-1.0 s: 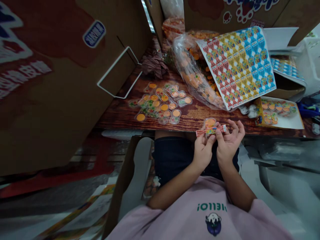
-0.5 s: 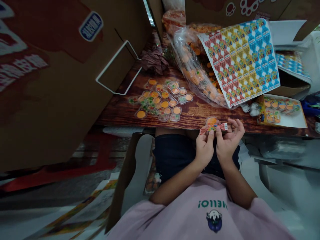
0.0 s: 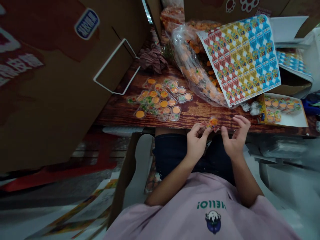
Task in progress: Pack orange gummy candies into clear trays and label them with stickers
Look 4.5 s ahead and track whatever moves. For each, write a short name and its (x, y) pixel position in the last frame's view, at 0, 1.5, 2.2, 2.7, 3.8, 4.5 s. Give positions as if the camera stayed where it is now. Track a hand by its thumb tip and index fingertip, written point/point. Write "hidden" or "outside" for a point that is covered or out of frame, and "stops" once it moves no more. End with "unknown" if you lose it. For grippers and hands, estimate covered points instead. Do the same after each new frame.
clear candy tray with red label: (213, 124) (215, 140) (214, 138) (222, 138) hidden (248, 122)
clear tray of orange gummies: (185, 98) (185, 98) (185, 98) (185, 98) (185, 98) (188, 116)
left hand: (210, 127)/(209, 128) (212, 144)/(213, 138) (212, 143)/(211, 140) (218, 142)/(217, 140) (178, 132)/(175, 130) (190, 121)/(188, 121)
right hand: (222, 128)/(231, 117) (215, 138)/(219, 137) (217, 147)/(211, 142) (219, 160)/(218, 154) (241, 124)/(242, 117) (260, 87)/(273, 82)

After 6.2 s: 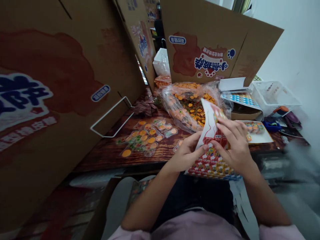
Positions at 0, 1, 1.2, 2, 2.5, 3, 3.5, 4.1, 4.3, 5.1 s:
colorful sticker sheet: (214, 148) (219, 148) (212, 119) (201, 101) stops
clear tray of orange gummies: (178, 145) (178, 145) (179, 144) (181, 143) (185, 145) (195, 146) (195, 147) (196, 148) (195, 150) (198, 162)
red label sticker: (213, 125) (265, 111) (274, 126) (213, 146) (199, 147) (198, 148) (195, 149) (196, 150) (193, 152) (196, 160)
left hand: (209, 146)/(213, 136) (202, 114)/(205, 110) (187, 77)/(187, 72) (181, 135)/(176, 135) (186, 145)/(182, 144) (197, 150)/(191, 143) (195, 151)/(195, 149) (190, 148)/(190, 147) (191, 149)/(186, 145) (195, 158)/(196, 160)
right hand: (213, 142)/(214, 127) (273, 99)/(268, 104) (285, 114)/(281, 116) (220, 151)/(221, 149) (204, 146)/(210, 144) (202, 147)/(211, 142) (199, 148)/(210, 142) (196, 150)/(207, 142) (203, 147)/(210, 139) (195, 158)/(197, 148)

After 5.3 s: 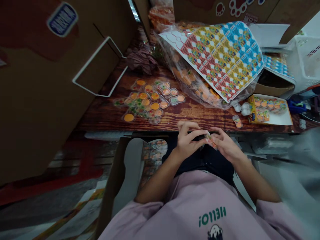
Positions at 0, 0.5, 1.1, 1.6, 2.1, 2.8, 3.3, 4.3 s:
colorful sticker sheet: (220, 58) (220, 58) (220, 58) (220, 58) (220, 58) (220, 58) (220, 58) (234, 67)
clear tray of orange gummies: (211, 141) (209, 139) (208, 137) (206, 134) (206, 133) (233, 125) (236, 124) (241, 122)
red label sticker: (210, 139) (211, 136) (209, 137) (207, 134) (206, 133) hidden hidden hidden
clear tray of orange gummies: (178, 99) (178, 99) (178, 99) (178, 99) (178, 99) (178, 99) (186, 107) (193, 113)
left hand: (209, 139)/(206, 132) (210, 140)/(212, 137) (211, 139)/(213, 138) (206, 137)/(212, 137) (205, 135)/(210, 138) (199, 124)/(197, 129) (188, 117)/(189, 111) (187, 73)/(186, 71)
right hand: (211, 138)/(210, 130) (212, 137)/(217, 128) (213, 144)/(209, 143) (211, 152)/(205, 145) (204, 148)/(203, 132) (231, 129)/(230, 125) (234, 124)/(233, 116) (270, 49)/(276, 50)

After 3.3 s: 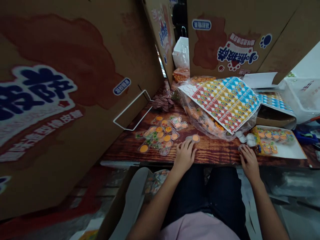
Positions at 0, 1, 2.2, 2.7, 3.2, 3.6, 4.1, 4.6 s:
colorful sticker sheet: (224, 102) (231, 114) (234, 157) (230, 135) (224, 85) (218, 101) stops
clear tray of orange gummies: (193, 139) (200, 144) (200, 144) (200, 144) (200, 144) (200, 144) (202, 147) (212, 154)
red label sticker: hidden hidden hidden (282, 96) (274, 119) (244, 139) (227, 150) (214, 159)
left hand: (195, 149)/(195, 142) (195, 116)/(195, 112) (234, 137)/(234, 136) (228, 105)/(228, 101) (198, 80)/(196, 77) (201, 111)/(199, 117) (200, 150)/(202, 146) (211, 157)/(211, 153)
right hand: (240, 155)/(239, 147) (254, 104)/(261, 102) (245, 134)/(238, 136) (303, 105)/(293, 106) (288, 133)/(283, 131) (254, 149)/(251, 148) (230, 162)/(231, 160) (220, 162)/(226, 151)

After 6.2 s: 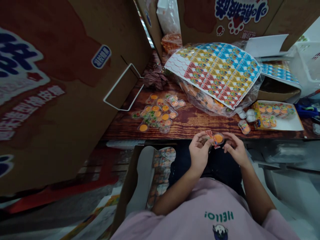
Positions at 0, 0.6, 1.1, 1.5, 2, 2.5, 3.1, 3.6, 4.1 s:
clear tray of orange gummies: (218, 139) (219, 146) (217, 154) (222, 146) (215, 145) (215, 144) (214, 143) (248, 125) (248, 126)
red label sticker: (214, 141) (216, 145) (216, 151) (221, 145) (214, 143) (216, 144) (216, 143) hidden hidden
left hand: (214, 138)/(207, 134) (217, 146)/(214, 146) (215, 158)/(213, 153) (222, 154)/(221, 144) (216, 145)/(218, 140) (220, 148)/(222, 145) (214, 144)/(214, 145) (175, 131)/(165, 125) (177, 133)/(173, 129)
right hand: (224, 143)/(224, 133) (217, 142)/(218, 143) (218, 152)/(216, 140) (221, 147)/(224, 146) (226, 141)/(224, 142) (219, 155)/(213, 150) (219, 147)/(217, 139) (243, 127)/(244, 125) (244, 127)/(248, 125)

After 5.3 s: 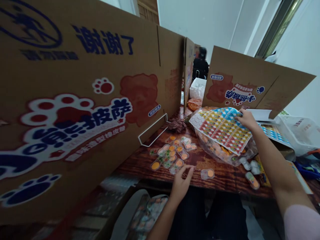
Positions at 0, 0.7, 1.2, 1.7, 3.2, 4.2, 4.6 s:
colorful sticker sheet: (223, 128) (289, 202) (262, 196) (248, 190) hidden (223, 126) (223, 126)
clear tray of orange gummies: (207, 174) (207, 174) (207, 174) (207, 174) (207, 174) (217, 176) (221, 181)
yellow label sticker: hidden (270, 182) (250, 180) (242, 181) (257, 183) (221, 182) (228, 183)
left hand: (194, 168)/(195, 167) (242, 194)/(239, 185) (228, 203)/(232, 186) (228, 209)/(235, 195) unknown
right hand: (234, 118)/(238, 116) outside (248, 204)/(248, 190) (248, 204)/(245, 195) (272, 196)/(269, 192) (233, 189)/(230, 183) (237, 191)/(234, 182)

